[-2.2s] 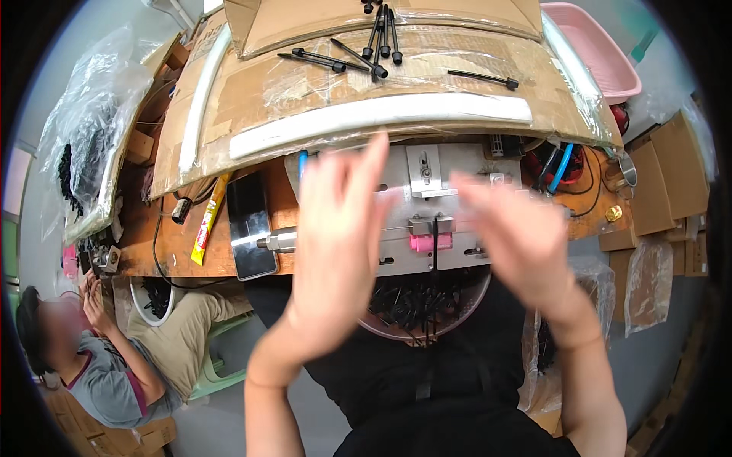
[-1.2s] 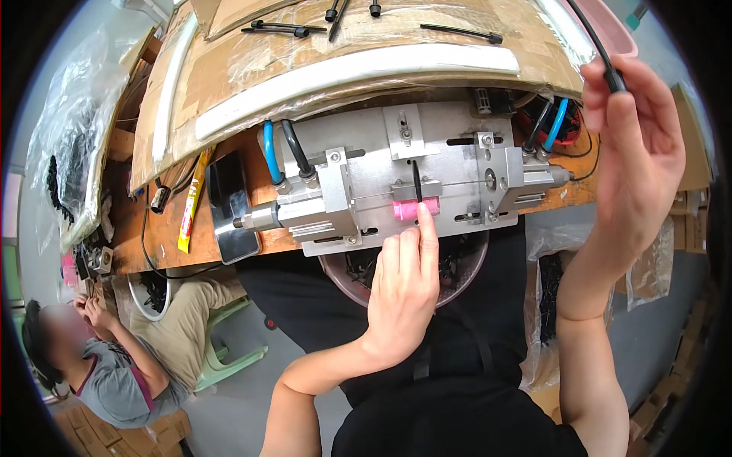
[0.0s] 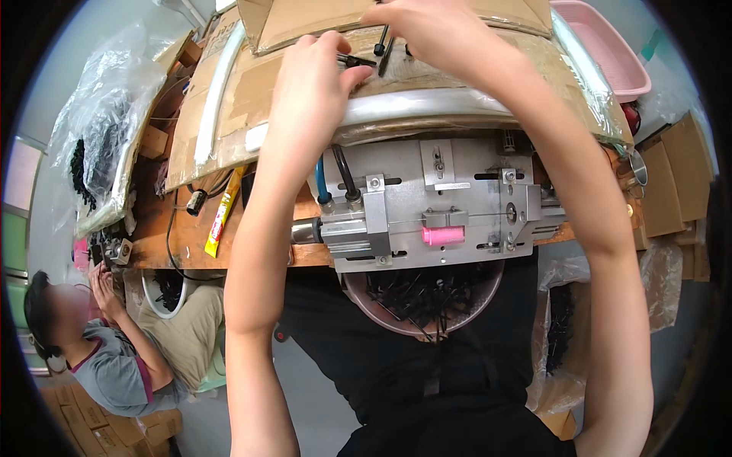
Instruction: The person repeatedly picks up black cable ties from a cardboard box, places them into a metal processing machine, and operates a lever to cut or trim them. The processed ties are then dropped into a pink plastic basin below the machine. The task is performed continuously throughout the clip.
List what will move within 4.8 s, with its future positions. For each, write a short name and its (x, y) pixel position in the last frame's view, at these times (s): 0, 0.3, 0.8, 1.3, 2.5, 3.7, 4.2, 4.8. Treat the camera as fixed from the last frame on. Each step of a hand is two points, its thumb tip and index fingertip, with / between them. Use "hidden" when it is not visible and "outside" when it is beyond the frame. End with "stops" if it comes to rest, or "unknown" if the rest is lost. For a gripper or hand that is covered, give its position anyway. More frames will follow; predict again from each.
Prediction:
black cable tie: (349, 61) (342, 65) (441, 217) (448, 231) hidden hidden hidden hidden
black cable tie: (382, 34) (398, 44) (445, 133) (480, 231) hidden hidden hidden hidden
left hand: (353, 66)/(342, 45) (349, 83)/(345, 70) (435, 284)/(446, 234) (428, 290)/(439, 236) (380, 309)/(371, 293) (354, 286)/(345, 268) (341, 283)/(334, 273) (285, 210)/(237, 186)
right hand: (393, 24)/(379, 17) (418, 36)/(406, 31) (573, 65)/(552, 32) (472, 283)/(479, 244) (422, 325)/(418, 324) (440, 328)/(439, 285) (408, 319)/(393, 283) (425, 320)/(421, 301)

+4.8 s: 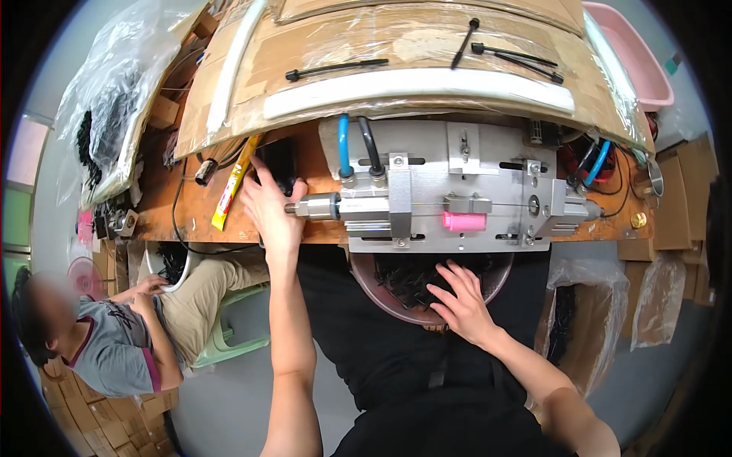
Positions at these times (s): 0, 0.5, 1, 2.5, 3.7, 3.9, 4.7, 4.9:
black cable tie: (337, 69) (337, 69) (337, 69) (466, 203) hidden hidden hidden hidden
black cable tie: (464, 43) (464, 43) (464, 43) (654, 141) hidden hidden hidden hidden
black cable tie: (515, 54) (515, 54) (515, 54) hidden (569, 217) (575, 206) (464, 210) hidden
left hand: (299, 183)/(250, 154) (292, 179)/(245, 148) (255, 118)/(267, 108) (451, 270)/(469, 219) (452, 269)/(466, 221) (452, 267)/(471, 216) (434, 295)/(446, 242) (390, 89)/(414, 40)
right hand: (434, 307)/(432, 287) (429, 309)/(428, 292) (540, 201)/(544, 183) (659, 186)/(647, 153) (556, 266)/(571, 239) (545, 267)/(563, 243) (465, 275)/(468, 224) (501, 88)/(493, 26)

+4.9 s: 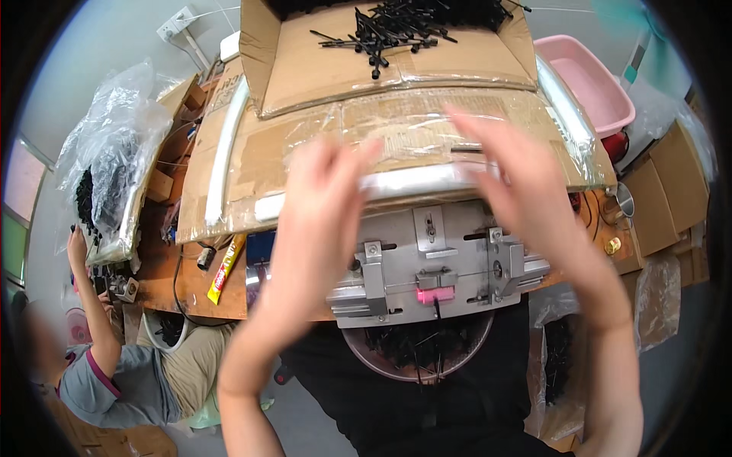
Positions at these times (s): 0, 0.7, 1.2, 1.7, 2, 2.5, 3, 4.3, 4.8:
bunch of black cable ties: (383, 34) (403, 97) (408, 102) stops
black cable tie: (467, 150) (467, 150) (467, 150) (467, 150) (467, 150) (467, 150) (436, 149) hidden hidden
black cable tie: hidden hidden hidden hidden hidden hidden hidden (371, 157) (441, 285)
black cable tie: hidden hidden hidden hidden hidden hidden hidden (443, 116) (488, 148)
left hand: (359, 188)/(377, 140) (354, 107)/(373, 84) unknown
right hand: (460, 172)/(449, 113) (444, 111)/(428, 97) unknown

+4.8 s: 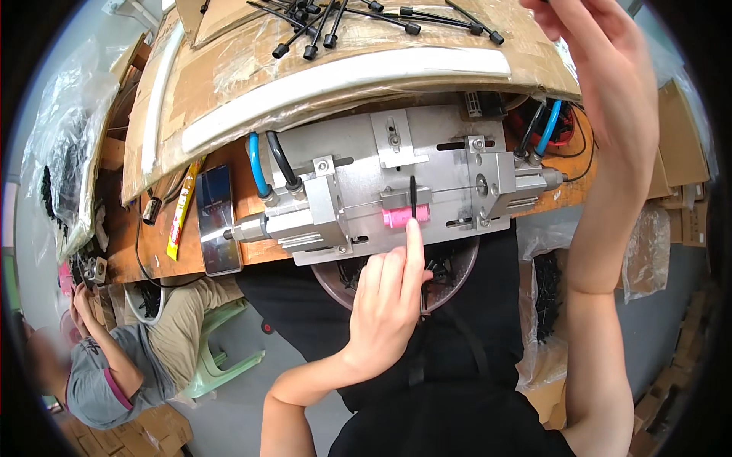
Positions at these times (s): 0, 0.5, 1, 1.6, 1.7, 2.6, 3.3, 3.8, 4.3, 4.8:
black cable tie: (413, 203) (401, 194) hidden hidden hidden hidden hidden hidden hidden hidden
black cable tie: (459, 39) (538, 92) (411, 206) hidden hidden hidden hidden hidden hidden hidden
black cable tie: hidden hidden hidden (319, 4) (326, 16) (415, 194) hidden hidden hidden hidden
black cable tie: (337, 23) (337, 23) (337, 23) (378, 21) (390, 7) (611, 50) (412, 205) hidden hidden hidden
black cable tie: (320, 29) (320, 29) (320, 29) (320, 29) (320, 29) (320, 29) (361, 26) (411, 200) (420, 216) hidden
black cable tie: hidden hidden hidden hidden hidden (450, 21) (450, 21) (423, 18) (441, 206) (416, 208)
black cable tie: hidden hidden hidden hidden (269, 51) (269, 51) (269, 51) (269, 51) (269, 51) (334, 107)
left hand: (422, 269)/(415, 219) (417, 258)/(407, 208) (384, 293)/(370, 228) (302, 20)/(307, 8) outside (408, 265)/(419, 211) (318, 61)/(338, 40) (420, 274)/(419, 218) (333, 112)/(316, 54) (361, 216)/(358, 151)
right hand: outside (499, 214)/(512, 185) (414, 263)/(414, 213) (420, 4)/outside outside (628, 100)/(606, 60) (415, 265)/(415, 214) (457, 7)/outside (443, 262)/(448, 231) (419, 266)/(430, 219)

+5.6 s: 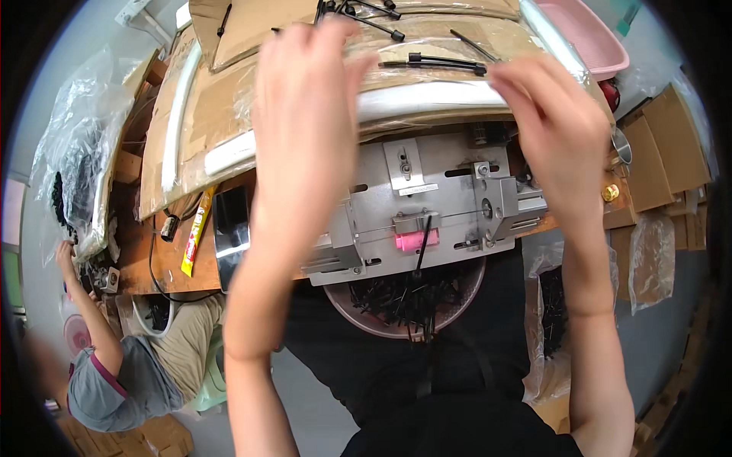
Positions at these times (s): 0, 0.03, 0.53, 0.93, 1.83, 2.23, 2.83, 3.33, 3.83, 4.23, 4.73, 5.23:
black cable tie: hidden hidden (334, 133) (416, 221) hidden hidden hidden hidden hidden hidden hidden hidden
black cable tie: (432, 65) (431, 64) (463, 37) (561, 72) (418, 228) hidden hidden hidden hidden hidden hidden hidden
black cable tie: hidden hidden hidden hidden hidden hidden (311, 82) (416, 220) (415, 205) hidden hidden hidden
black cable tie: hidden hidden hidden hidden hidden outside outside (492, 93) (468, 222) (420, 233) (417, 231) hidden
black cable tie: hidden hidden hidden hidden hidden hidden (355, 56) (355, 56) (355, 56) (363, 57) (295, 118) (418, 219)
left hand: (375, 96)/(358, 52) (357, 36)/(333, 11) (356, 228)/(356, 179) (416, 283)/(424, 240) (382, 305)/(379, 248) (342, 33)/(323, 18) (302, 125)/(298, 107) (425, 285)/(423, 238) (428, 273)/(421, 210) (362, 88)/(368, 77) (304, 191)/(308, 153) (412, 291)/(421, 237)
right hand: (494, 99)/(495, 85) (488, 62)/(488, 57) (478, 41)/(475, 39) (580, 95)/(552, 52) (422, 286)/(420, 239) (383, 4)/outside (464, 8)/outside (520, 126)/(506, 102) (453, 276)/(463, 236) (418, 282)/(422, 237) (414, 282)/(417, 238) (467, 265)/(482, 218)

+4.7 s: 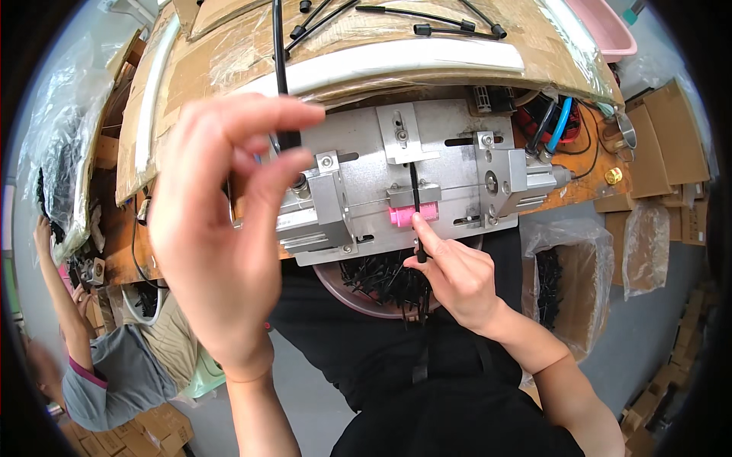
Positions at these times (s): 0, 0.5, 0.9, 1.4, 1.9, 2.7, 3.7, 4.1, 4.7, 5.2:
black cable tie: (280, 71) (418, 191) (420, 201) hidden hidden hidden hidden hidden hidden hidden
black cable tie: hidden (316, 29) (316, 29) (325, 81) (419, 189) hidden hidden hidden hidden hidden
black cable tie: (417, 15) (417, 15) (417, 15) (507, 28) (629, 85) (421, 203) hidden hidden hidden hidden
black cable tie: hidden hidden (327, 8) (327, 8) (327, 8) (391, 140) hidden hidden hidden hidden
black cable tie: hidden hidden (314, 1) (314, 1) (314, 1) (314, 1) outside (255, 33) (414, 187) hidden
black cable tie: hidden hidden hidden hidden hidden hidden outside outside (557, 98) (416, 199)
left hand: (288, 154)/(293, 108) (410, 269)/(422, 210) (362, 169)/(398, 99) (356, 202)/(359, 130) (413, 260)/(425, 204) (387, 238)/(396, 171) (301, 30)/(305, 14) (255, 124)/(264, 81) (409, 262)/(420, 205) (395, 294)/(406, 235)
right hand: (412, 259)/(417, 211) (471, 243)/(490, 192) (533, 77)/(528, 56) outside (605, 159)/(607, 126) (438, 265)/(453, 201) outside outside (544, 175)/(556, 136) (424, 258)/(419, 213)

